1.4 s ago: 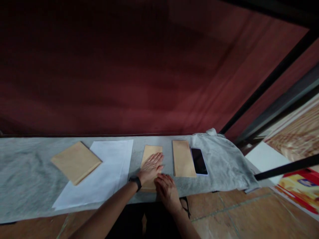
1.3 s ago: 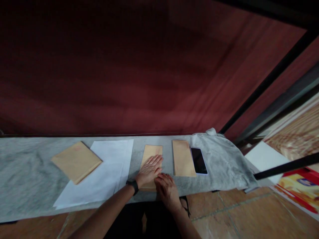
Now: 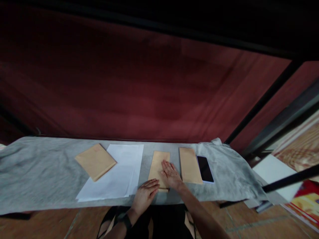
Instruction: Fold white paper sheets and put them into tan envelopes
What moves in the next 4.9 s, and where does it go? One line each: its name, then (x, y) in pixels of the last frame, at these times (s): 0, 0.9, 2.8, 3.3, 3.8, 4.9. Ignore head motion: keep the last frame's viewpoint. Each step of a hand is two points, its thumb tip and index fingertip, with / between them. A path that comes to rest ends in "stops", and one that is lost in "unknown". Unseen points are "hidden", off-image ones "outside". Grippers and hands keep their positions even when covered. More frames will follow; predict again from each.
left hand: (159, 191)/(162, 187) (158, 192)/(162, 189) (164, 185)/(160, 178) (153, 187)/(150, 178) (166, 165)/(167, 157) (169, 191)/(172, 179)
right hand: (163, 172)/(162, 163) (157, 161)/(157, 155) (166, 184)/(159, 189) (164, 198)/(162, 185) (162, 200)/(161, 185) (170, 194)/(171, 181)

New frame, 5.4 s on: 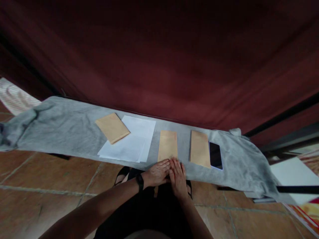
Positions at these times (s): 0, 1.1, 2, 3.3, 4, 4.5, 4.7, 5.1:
tan envelope: (168, 148) (168, 147) (168, 146) (174, 146) (171, 147) (170, 148) (170, 147) (185, 145)
left hand: (171, 182)/(174, 168) (158, 179)/(162, 167) (157, 164)/(166, 162) (167, 160)/(164, 152) (164, 158)/(163, 156) (165, 158)/(162, 157) (164, 158)/(161, 157) (179, 159)/(177, 156)
right hand: (171, 172)/(170, 160) (164, 170)/(166, 158) unknown

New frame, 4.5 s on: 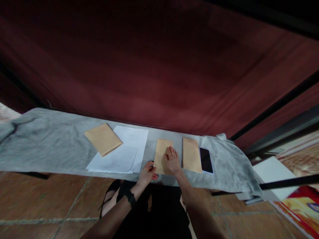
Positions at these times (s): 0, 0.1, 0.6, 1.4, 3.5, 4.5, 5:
tan envelope: (163, 156) (163, 156) (177, 152) (192, 155) stops
white paper sheet: (114, 159) (114, 159) (114, 159) (113, 160) (162, 163) (159, 164) (159, 164)
left hand: (158, 167)/(156, 166) (158, 167)/(155, 166) (173, 167)/(170, 164) (127, 173)/(126, 165) (137, 182)/(149, 175) (134, 181)/(151, 174) (157, 159)/(158, 150)
right hand: (167, 156)/(168, 149) (173, 165)/(173, 159) (181, 171)/(180, 174) (195, 170)/(193, 172) (184, 170)/(181, 166) (157, 157)/(158, 149) (166, 150)/(168, 144)

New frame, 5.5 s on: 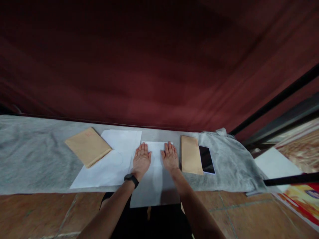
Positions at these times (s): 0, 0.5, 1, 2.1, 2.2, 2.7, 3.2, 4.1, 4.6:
white paper sheet: (157, 171) (156, 171) (156, 171) (157, 154) stops
left hand: (149, 153)/(146, 144) (151, 176)/(153, 164) (122, 197)/(141, 185) (139, 156)/(141, 148) (142, 155)/(144, 149) (154, 152)/(154, 143) (149, 151)/(144, 144) (150, 161)/(146, 151) (151, 162)/(150, 152)
right hand: (163, 152)/(166, 144) (155, 172)/(156, 161) (185, 191)/(176, 180) (173, 158)/(174, 150) (172, 157)/(173, 149) (159, 150)/(161, 143) (166, 152)/(172, 145) (166, 159)/(171, 151) (155, 151)/(158, 144)

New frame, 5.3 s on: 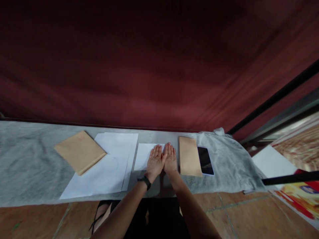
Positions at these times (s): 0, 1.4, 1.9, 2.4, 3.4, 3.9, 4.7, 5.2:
white paper sheet: (152, 157) (155, 156) (159, 152) (159, 162) stops
left hand: (165, 155)/(161, 147) (141, 160)/(140, 150) (152, 152)/(152, 147) (145, 169)/(144, 156) (152, 162)/(150, 153) (159, 176)/(160, 164) (142, 179)/(151, 172) (160, 160)/(159, 151)
right hand: (164, 155)/(167, 146) (161, 169)/(166, 159) (160, 164)/(160, 152) (170, 166)/(161, 169) (161, 159)/(164, 150) (163, 158)/(167, 150) (161, 171)/(162, 162) (158, 161)/(157, 152)

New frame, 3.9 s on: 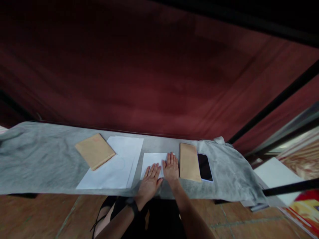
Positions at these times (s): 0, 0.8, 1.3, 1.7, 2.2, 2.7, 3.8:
left hand: (160, 178)/(161, 167) (144, 180)/(153, 174) (162, 163)/(161, 155) (155, 162)/(152, 154) (154, 163)/(151, 154) (150, 179)/(148, 168) (166, 168)/(167, 159)
right hand: (165, 162)/(169, 154) (162, 173)/(164, 165) (160, 164)/(160, 156) (164, 161)/(166, 153) (164, 178)/(168, 168) (165, 181)/(171, 172) (165, 182)/(170, 172)

